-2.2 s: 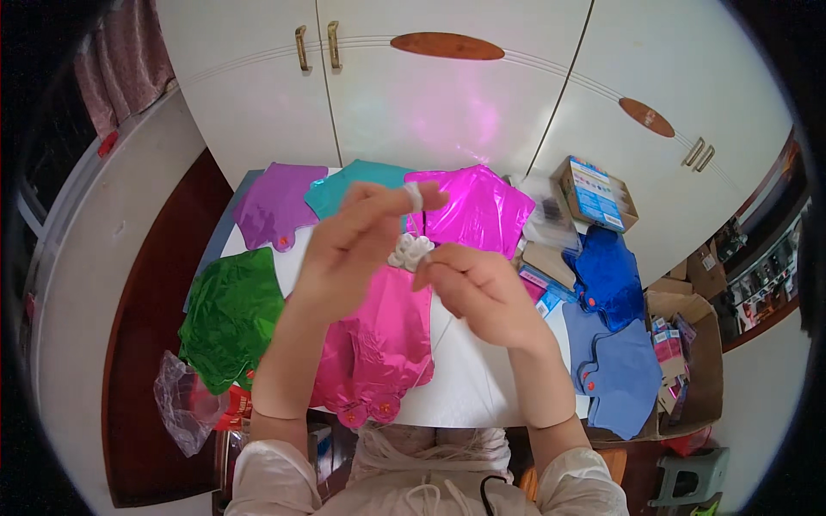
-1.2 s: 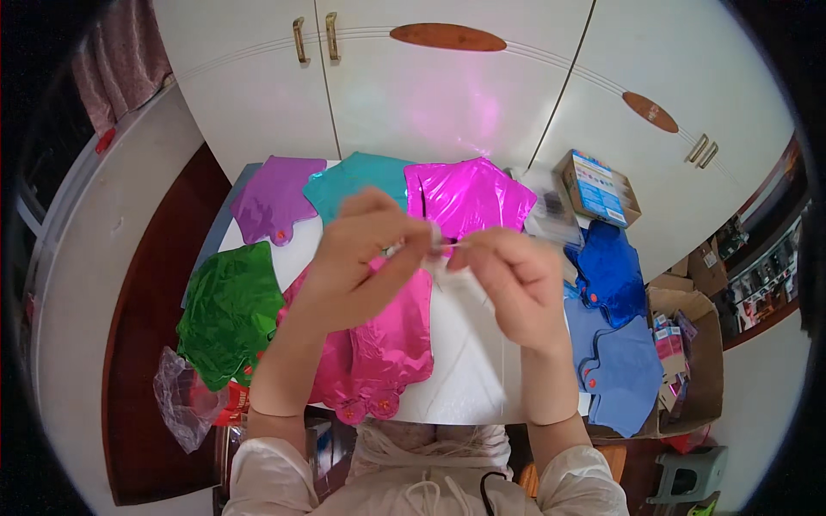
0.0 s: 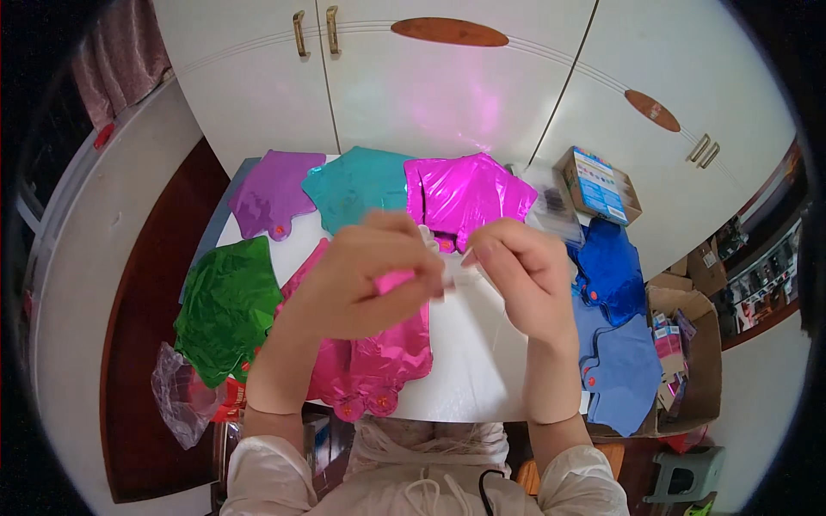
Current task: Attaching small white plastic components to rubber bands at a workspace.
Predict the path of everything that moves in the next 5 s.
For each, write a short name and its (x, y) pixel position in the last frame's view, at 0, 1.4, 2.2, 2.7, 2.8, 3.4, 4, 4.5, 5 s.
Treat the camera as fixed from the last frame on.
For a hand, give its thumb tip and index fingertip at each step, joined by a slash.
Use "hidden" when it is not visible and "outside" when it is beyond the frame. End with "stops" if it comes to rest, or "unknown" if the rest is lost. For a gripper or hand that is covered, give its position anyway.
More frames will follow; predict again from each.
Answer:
white ribbon coil: (450, 272) (434, 276) (437, 229) (444, 208) (440, 215) (440, 270) (425, 217) (421, 232) (418, 233)
left hand: (427, 279)/(448, 268) (410, 280)/(433, 272) (419, 252)/(439, 229) (419, 232)/(450, 206) (418, 234)/(441, 211) (433, 288)/(428, 265) (408, 214)/(402, 201) (385, 196)/(380, 191) (392, 201)/(383, 198)
right hand: (476, 249)/(465, 252) (460, 248)/(447, 237) (449, 242)/(446, 226) (457, 245)/(465, 231) (454, 242)/(461, 230) (444, 279)/(445, 247) (438, 222)/(440, 212) (429, 238)/(429, 235) (427, 247)/(424, 239)

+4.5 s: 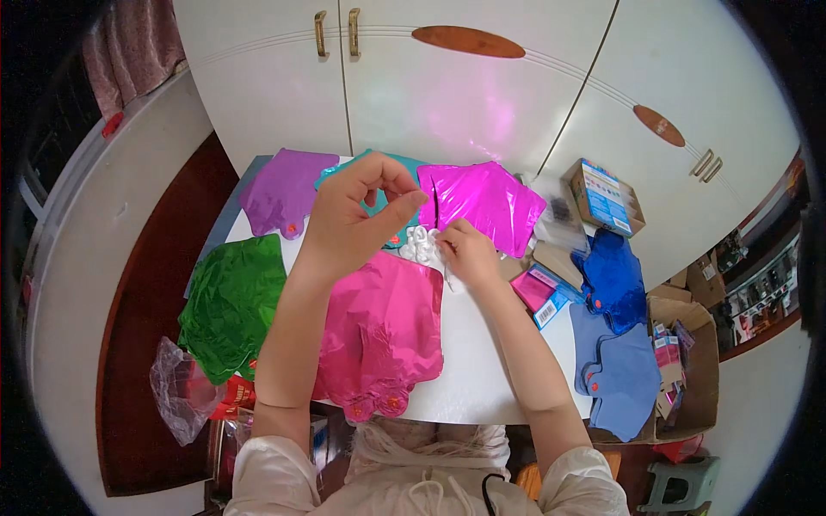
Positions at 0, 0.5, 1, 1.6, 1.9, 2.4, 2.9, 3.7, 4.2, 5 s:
white ribbon coil: hidden hidden hidden hidden hidden (527, 389) (451, 242) (427, 161) (462, 249) (422, 259)
left hand: (413, 198)/(409, 192) (421, 203)/(411, 200) (425, 205)/(419, 200) (406, 344)/(418, 334) (445, 367)/(449, 355) (490, 414)/(494, 401) (416, 214)/(452, 235) (415, 182)/(429, 185) (440, 244)/(442, 241) (401, 261)/(425, 267)
right hand: (443, 242)/(443, 240) (440, 251)/(437, 243) (464, 245)/(458, 235) (442, 440)/(433, 425) (431, 440)/(432, 434) (538, 373)/(527, 367) (449, 304)/(424, 288) (485, 275)/(468, 283) (504, 257)/(480, 258) (474, 258)/(454, 257)

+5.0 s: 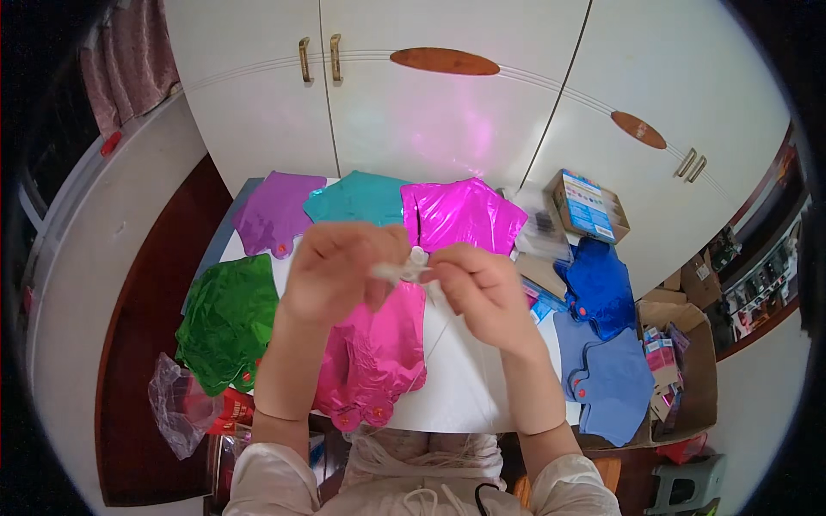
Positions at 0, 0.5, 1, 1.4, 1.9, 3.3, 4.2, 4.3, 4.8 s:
white ribbon coil: (387, 272) (408, 183) (422, 262) (406, 243) (425, 262) (429, 243) (430, 234) (441, 239) (447, 250)
left hand: (363, 273)/(384, 278) (400, 219)/(413, 218) (402, 247)/(423, 246) (391, 246)/(414, 240) (419, 248)/(424, 245) (415, 258)/(429, 253) (421, 253)/(435, 238) (422, 251)/(435, 237) (425, 266)/(443, 253)
right hand: (439, 271)/(422, 271) (435, 274)/(421, 292) (454, 255)/(440, 253) (433, 265)/(422, 269) (458, 260)/(444, 262) (440, 283)/(428, 289) (448, 271)/(434, 272) (453, 275)/(439, 276) (455, 272)/(441, 266)

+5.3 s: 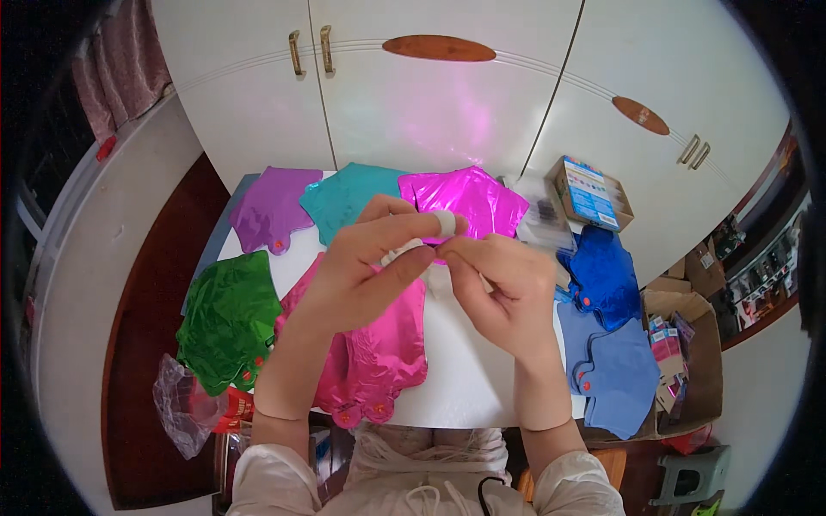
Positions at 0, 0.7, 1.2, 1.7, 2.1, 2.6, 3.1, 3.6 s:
white ribbon coil: (444, 223) (432, 245) (413, 241) (414, 225) (404, 229) (384, 245) (388, 237) (391, 243)
left hand: (426, 252)/(448, 228) (423, 254)/(429, 248) (422, 250)/(405, 225) (412, 227)/(403, 215) (399, 232)/(397, 226) (378, 247)/(376, 244) (383, 236)/(378, 236) (378, 243)/(376, 241)
right hand: (454, 261)/(450, 250) (447, 261)/(429, 231) (429, 250)/(422, 234) (425, 224)/(421, 218) (408, 229)/(408, 226) (415, 235)/(414, 227) (401, 250)/(399, 247) (398, 261)/(400, 260)

